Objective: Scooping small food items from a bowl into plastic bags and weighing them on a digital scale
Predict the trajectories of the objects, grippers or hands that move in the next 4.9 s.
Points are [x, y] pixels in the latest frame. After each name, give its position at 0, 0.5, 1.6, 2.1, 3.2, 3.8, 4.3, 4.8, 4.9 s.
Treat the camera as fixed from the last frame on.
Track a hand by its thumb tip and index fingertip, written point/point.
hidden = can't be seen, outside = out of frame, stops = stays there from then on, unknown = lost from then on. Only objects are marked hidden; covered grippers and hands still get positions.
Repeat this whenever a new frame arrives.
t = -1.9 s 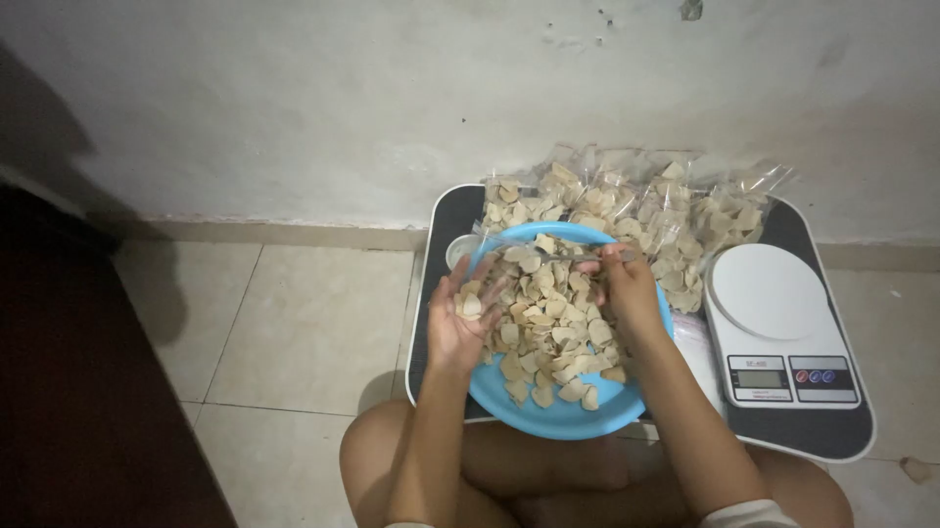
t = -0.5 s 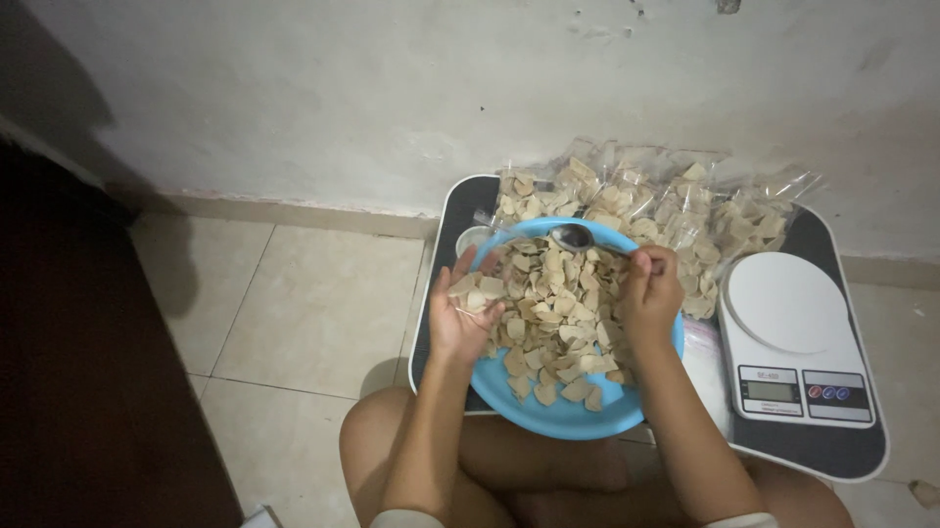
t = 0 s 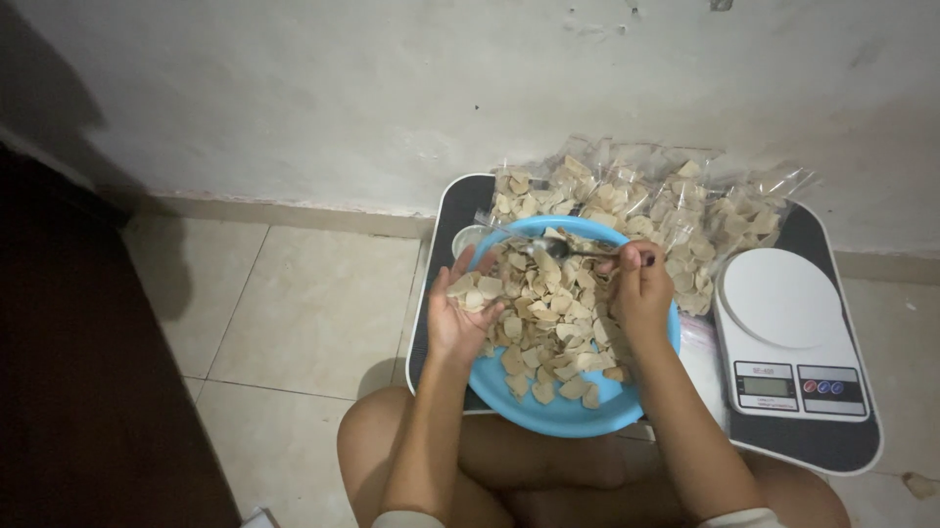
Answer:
metal spoon: [590, 254] [606, 237] [598, 242] [595, 243] [588, 256] [583, 242] [590, 256] [602, 274] [604, 272]
left hand: [443, 266]/[471, 248] [464, 266]/[487, 252] [434, 264]/[457, 244] [449, 268]/[471, 248] [455, 270]/[476, 251] [460, 263]/[480, 245] [431, 270]/[459, 245] stops
right hand: [630, 247]/[622, 254] [662, 251]/[649, 253] [621, 249]/[611, 245] [636, 244]/[614, 247] [637, 249]/[618, 252] [633, 256]/[614, 258] [641, 254]/[619, 260] [657, 262]/[627, 273] [665, 260]/[636, 271]

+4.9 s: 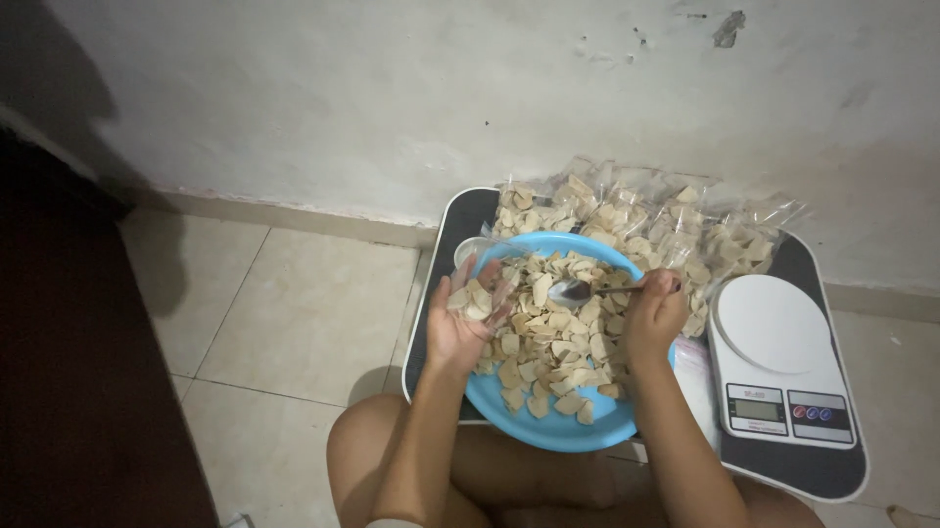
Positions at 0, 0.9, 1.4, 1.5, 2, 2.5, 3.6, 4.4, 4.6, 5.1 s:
metal spoon: [609, 289] [608, 280] [576, 275] [596, 257] [608, 288] [599, 286] [603, 294] [602, 266] [573, 284] [596, 281]
small clear plastic bag of chips: [479, 289] [488, 293] [502, 292] [499, 294] [480, 287] [484, 287] [486, 289] [499, 295] [499, 294] [465, 284]
left hand: [444, 278]/[473, 257] [458, 276]/[483, 261] [469, 279]/[494, 264] [468, 277]/[495, 262] [443, 278]/[470, 255] [448, 276]/[474, 257] [448, 275]/[476, 255] [470, 275]/[494, 259] [469, 274]/[496, 258] [428, 279]/[452, 253]
right hand: [669, 279]/[640, 290] [661, 268]/[635, 277] [620, 284]/[607, 288] [646, 278]/[633, 274] [655, 281]/[644, 288] [627, 284]/[625, 290] [652, 270]/[633, 289] [635, 282]/[627, 287] [603, 287]/[604, 293] [648, 283]/[628, 281]

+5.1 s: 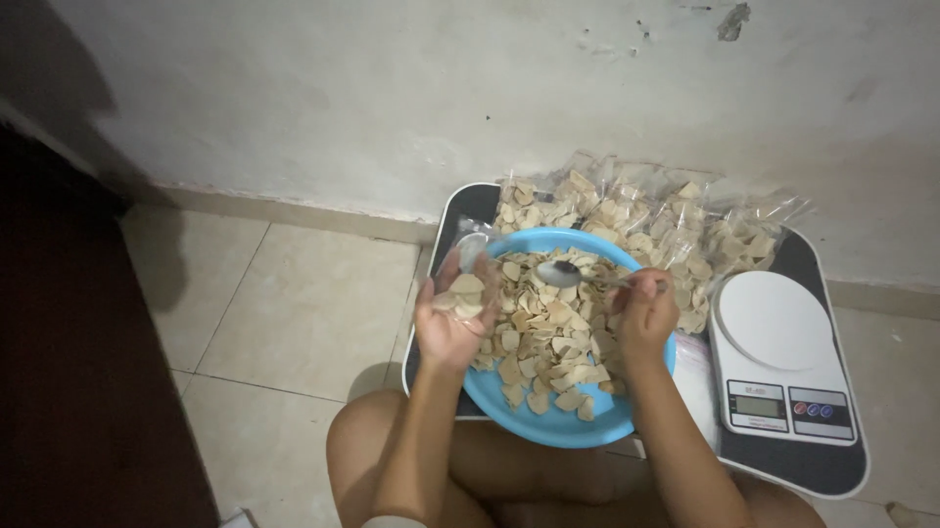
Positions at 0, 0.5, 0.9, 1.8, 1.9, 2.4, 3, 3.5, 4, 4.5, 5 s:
metal spoon: [598, 279] [592, 270] [578, 275] [578, 266] [558, 282] [608, 260] [633, 279] [641, 293] [608, 291] [621, 299] [590, 306]
small clear plastic bag of chips: [466, 280] [472, 279] [473, 277] [491, 285] [494, 289] [470, 279] [460, 273] [467, 276] stops
left hand: [428, 275]/[453, 249] [449, 275]/[460, 248] [484, 288]/[474, 257] [458, 270]/[494, 258] [460, 272]/[493, 261] [434, 273]/[463, 252] [465, 281]/[451, 250] [464, 277]/[459, 248] [455, 274]/[463, 250] stops
right hand: [650, 280]/[630, 278] [637, 275]/[620, 276] [626, 263]/[606, 273] [621, 279]/[606, 279] [605, 281]/[590, 283] [671, 276]/[648, 272] [711, 284]/[680, 282] [709, 285]/[670, 289] [676, 263]/[647, 280] [686, 270]/[660, 285] [629, 262]/[613, 285]

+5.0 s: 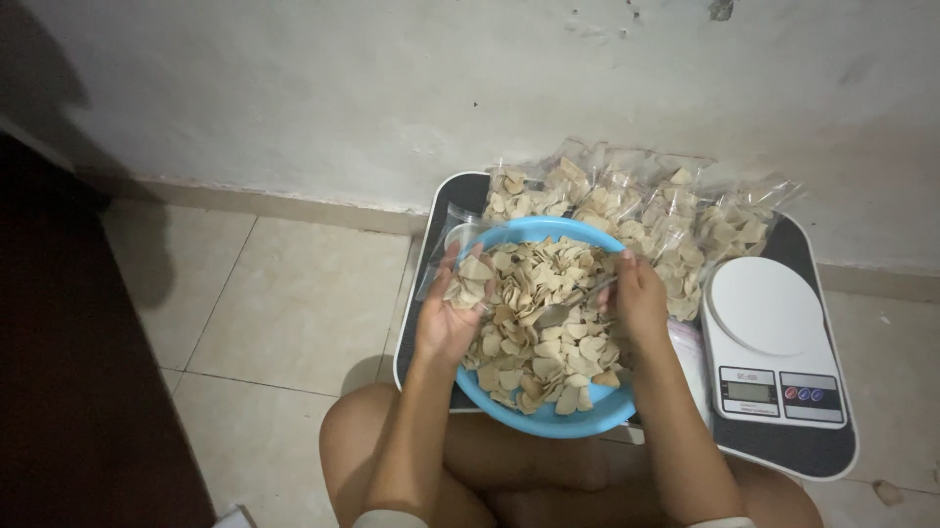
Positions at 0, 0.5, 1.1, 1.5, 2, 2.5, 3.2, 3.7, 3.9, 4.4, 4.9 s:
metal spoon: [585, 296] [576, 292] [551, 296] [576, 291] [607, 250] [605, 257] [614, 264] [609, 284] [607, 286] [583, 288] [596, 276]
small clear plastic bag of chips: [464, 268] [466, 268] [464, 269] [464, 269] [495, 280] [475, 278] [454, 273] [457, 271] [461, 270] stops
left hand: [446, 268]/[454, 241] [445, 267]/[456, 241] [444, 266]/[455, 241] [434, 265]/[454, 240] [465, 265]/[492, 250] [443, 266]/[477, 248] [419, 272]/[447, 253] [423, 268]/[449, 244] [427, 270]/[454, 245] stops
right hand: [623, 251]/[607, 275] [620, 255]/[602, 270] [591, 265]/[578, 275] [628, 253]/[606, 270] [661, 270]/[651, 268] [659, 272]/[643, 274] [672, 264]/[652, 268] [668, 265]/[648, 278] [658, 264]/[640, 276] [614, 265]/[602, 278] [645, 259]/[627, 270]

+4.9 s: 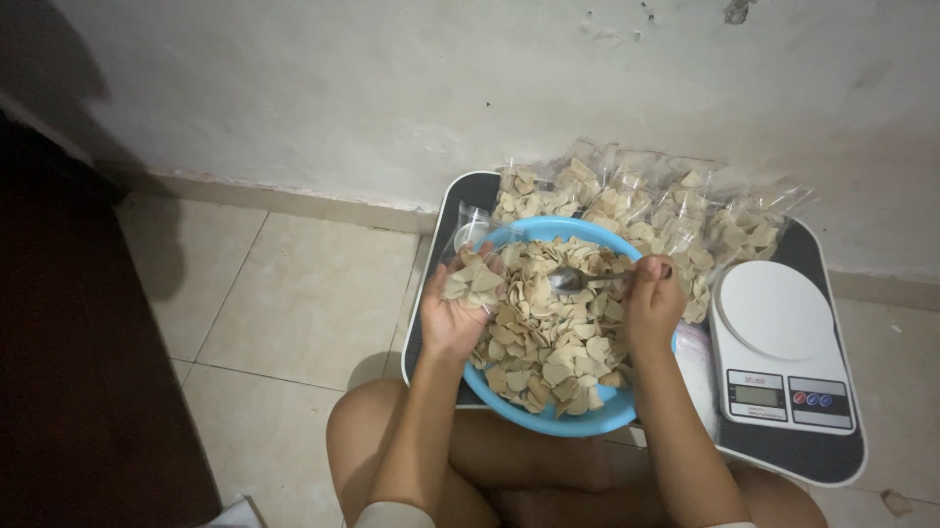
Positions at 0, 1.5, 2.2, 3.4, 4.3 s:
metal spoon: [604, 277] [580, 263] [600, 283] [586, 274] [617, 252]
small clear plastic bag of chips: [473, 270] [499, 279] [462, 267] [476, 265] [502, 274]
left hand: [442, 266]/[468, 244] [472, 260]/[506, 252] [452, 263]/[464, 241] [462, 260]/[478, 247] [471, 259]/[502, 263]
right hand: [654, 261]/[635, 272] [618, 273]/[620, 277] [649, 267]/[631, 277] [637, 255]/[616, 265] [664, 269]/[652, 268]

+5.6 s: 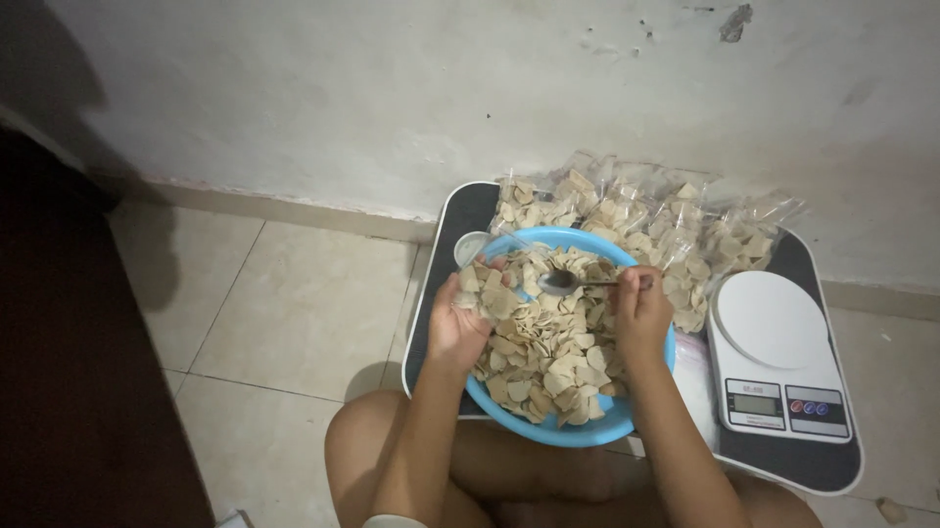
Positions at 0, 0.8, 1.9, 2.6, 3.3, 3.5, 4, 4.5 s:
metal spoon: [593, 283] [586, 276] [564, 290] [604, 275] [579, 274] [608, 267] [586, 277] [583, 281]
small clear plastic bag of chips: [491, 282] [494, 280] [494, 281] [494, 278] [506, 284] [488, 282] [468, 274] [472, 276]
left hand: [453, 274]/[482, 254] [455, 272]/[483, 256] [456, 271]/[484, 253] [455, 271]/[483, 258] [470, 272]/[503, 267] [452, 271]/[482, 260] [483, 282]/[465, 249] [483, 280]/[472, 253]
right hand: [629, 271]/[625, 278] [632, 266]/[613, 274] [603, 272]/[585, 282] [657, 268]/[639, 274] [624, 287]/[611, 292] [655, 283]/[636, 283] [621, 275]/[614, 277] [627, 266]/[607, 275]

